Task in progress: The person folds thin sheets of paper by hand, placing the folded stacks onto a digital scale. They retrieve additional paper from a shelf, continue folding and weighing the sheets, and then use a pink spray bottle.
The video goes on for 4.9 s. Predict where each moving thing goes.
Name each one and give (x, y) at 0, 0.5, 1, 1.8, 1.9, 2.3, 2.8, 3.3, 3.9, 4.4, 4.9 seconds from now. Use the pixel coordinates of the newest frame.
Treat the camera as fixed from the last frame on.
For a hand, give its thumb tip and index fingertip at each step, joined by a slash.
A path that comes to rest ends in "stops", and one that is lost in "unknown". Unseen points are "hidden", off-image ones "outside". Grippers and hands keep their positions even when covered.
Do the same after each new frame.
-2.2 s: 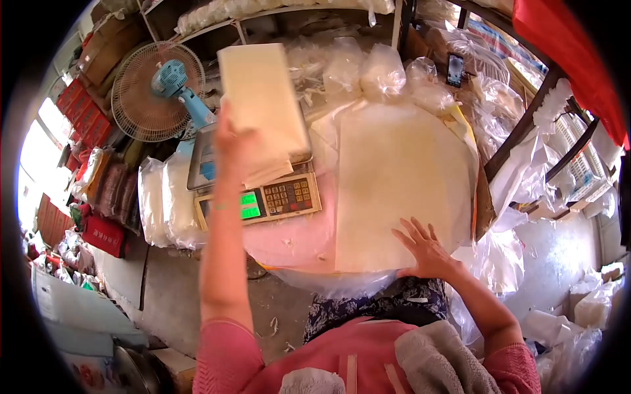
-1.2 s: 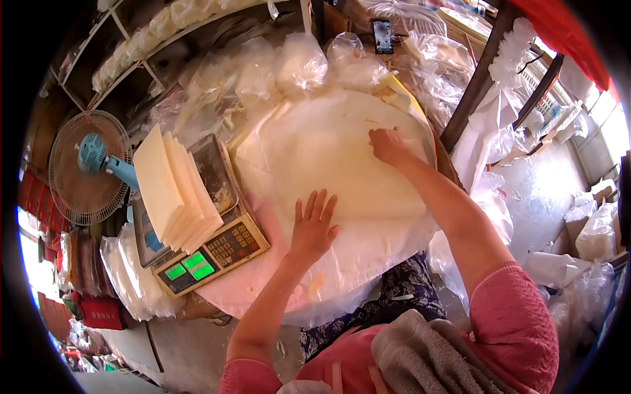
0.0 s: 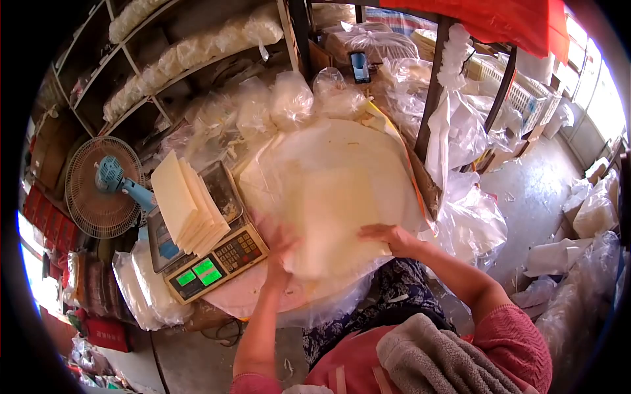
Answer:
thin cream sheet: (333, 222) (329, 208) (332, 214) (337, 210) (335, 213) (316, 212) (168, 181) (193, 203) (197, 209) (196, 212) (193, 208)
left hand: (302, 253)/(294, 234) (309, 238)/(291, 219) (308, 248)/(305, 226) (325, 217)/(307, 203) (324, 216)/(306, 202) (309, 221)/(283, 211) (157, 200)/(144, 184) (197, 178)/(185, 172) (206, 186)/(192, 177) (205, 186)/(194, 181) (207, 198)/(197, 183)
right hand: (377, 246)/(360, 237) (363, 219)/(369, 205) (371, 236)/(357, 208) (360, 204)/(362, 179) (355, 211)/(350, 188) (345, 230)/(349, 215) (345, 224)/(344, 206) stops

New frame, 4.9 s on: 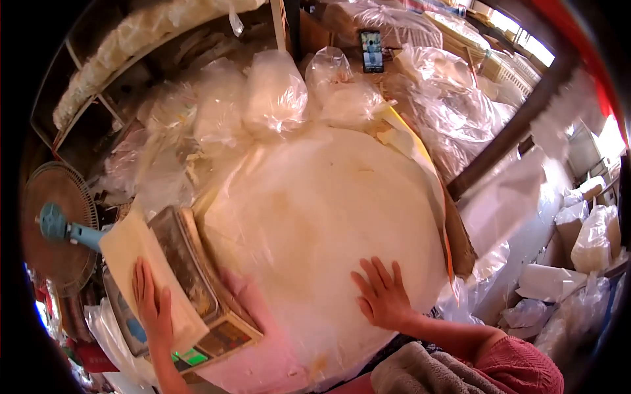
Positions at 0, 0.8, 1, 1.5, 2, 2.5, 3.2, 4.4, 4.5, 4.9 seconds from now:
thin cream sheet: (150, 281) (136, 272) (137, 279) stops
plastic-wrapped pack of folded sheets: (104, 338) (104, 338) (104, 338) (105, 340) (99, 352) hidden (60, 310) (80, 241) (81, 245) (78, 237)
plastic-wrapped pack of folded sheets: (131, 350) (131, 350) (131, 350) (131, 339) (133, 338) (89, 359) (58, 225) (114, 131) stops
green patterned cloth: hidden hidden hidden hidden (102, 147) (102, 147) (102, 147) (124, 150) (120, 152) (100, 163)
left hand: (163, 289)/(145, 262) (120, 320)/(97, 289) (116, 370)/(104, 359) (111, 351)/(102, 346) (97, 359)/(102, 365) unknown
right hand: (363, 299)/(358, 275) (362, 318)/(358, 301) (283, 386)/(286, 377) (133, 384)/(149, 368) (137, 366)/(141, 366) (79, 359)/(81, 361) (48, 219)/(50, 220) (118, 134)/(127, 127) (114, 136)/(122, 128) (97, 147)/(103, 142)

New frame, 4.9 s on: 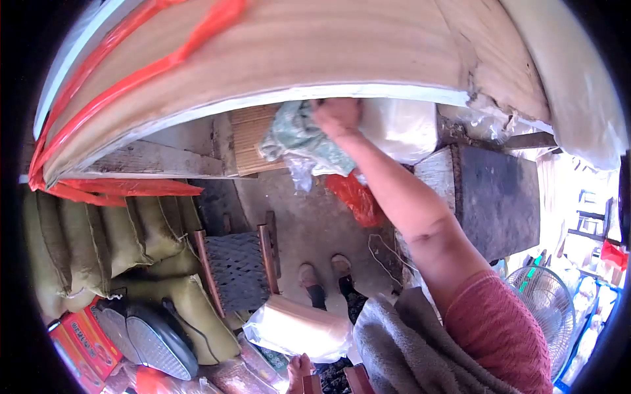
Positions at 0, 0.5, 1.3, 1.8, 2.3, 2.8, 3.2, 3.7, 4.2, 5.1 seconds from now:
plastic-wrapped pack of folded sheets: (298, 329) (302, 322) (391, 190) (393, 129) (403, 99) (396, 77) stops
plastic-wrapped pack of folded sheets: (398, 128) (395, 128) (463, 106) (463, 106) (463, 106) (463, 106) (463, 106) hidden hidden hidden
left hand: (306, 354)/(307, 364) (310, 351)/(311, 360) (402, 215)/(405, 212) (424, 123)/(397, 95) (444, 153)/(415, 110) (358, 373)/(352, 352) outside outside/(442, 386) (474, 375)/(473, 368) (513, 338)/(508, 336)
right hand: (310, 93)/(325, 80) (404, 91)/(415, 85) (436, 113)/(410, 118) (437, 128)/(445, 104) (413, 347)/(419, 333) outside outside unknown

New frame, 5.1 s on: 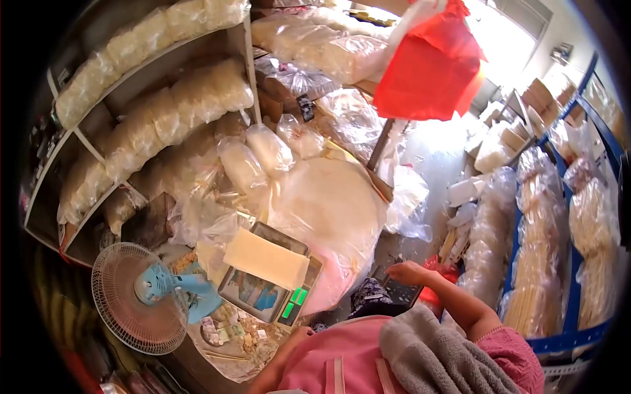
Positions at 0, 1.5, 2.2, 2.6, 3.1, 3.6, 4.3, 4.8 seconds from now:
right hand: (391, 277)/(388, 272) (387, 233)/(382, 228) (450, 206)/(451, 200) (441, 219)/(440, 215) (444, 221)/(444, 216) (406, 209)/(405, 206) (405, 225)/(404, 225) (396, 231)/(395, 231)

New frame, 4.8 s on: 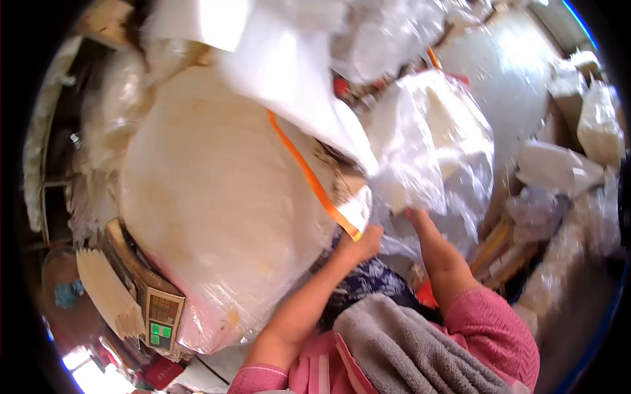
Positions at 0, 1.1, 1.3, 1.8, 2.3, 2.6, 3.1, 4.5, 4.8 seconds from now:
large clear plastic bag: (429, 158) (446, 254) (442, 259) (441, 340) (495, 286) (454, 298) (398, 294) hidden hidden
stack of large cream sheets: (426, 153) (465, 242) (480, 245) (479, 315) hidden hidden (216, 204) stops
left hand: (375, 238)/(373, 239) (429, 249)/(420, 248) (445, 268)/(428, 264) (351, 341)/(371, 309) (384, 311)/(386, 302) (375, 312)/(381, 305) (315, 352)/(332, 335) (311, 317)/(307, 302) (315, 321)/(318, 312)
right hand: (411, 200)/(409, 199) (514, 276)/(520, 248) (497, 284)/(526, 267) unknown

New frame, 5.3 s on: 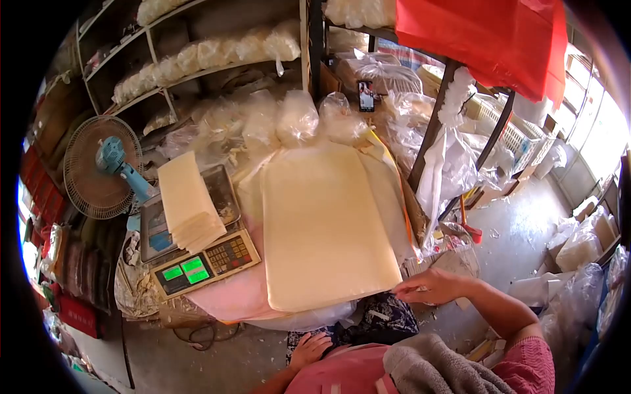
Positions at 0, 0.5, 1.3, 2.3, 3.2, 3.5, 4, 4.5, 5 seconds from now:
stack of large cream sheets: (325, 227) (325, 227) (328, 229) (319, 227) (326, 229) (324, 231) (329, 256) (321, 233) (312, 233)
left hand: (325, 353)/(331, 343) (324, 348)/(330, 340) (298, 307)/(276, 286) (308, 281)/(299, 263) (306, 260)/(293, 237) (316, 268)/(291, 239) (271, 272)/(261, 257) (274, 249)/(281, 240) (327, 248)/(321, 227)
right hand: (405, 301)/(396, 292) outside (341, 299)/(333, 282) (370, 268)/(351, 258) (375, 229)/(381, 220) (375, 229)/(376, 222) (403, 268)/(403, 266) (400, 223)/(394, 219) (420, 276)/(418, 275)

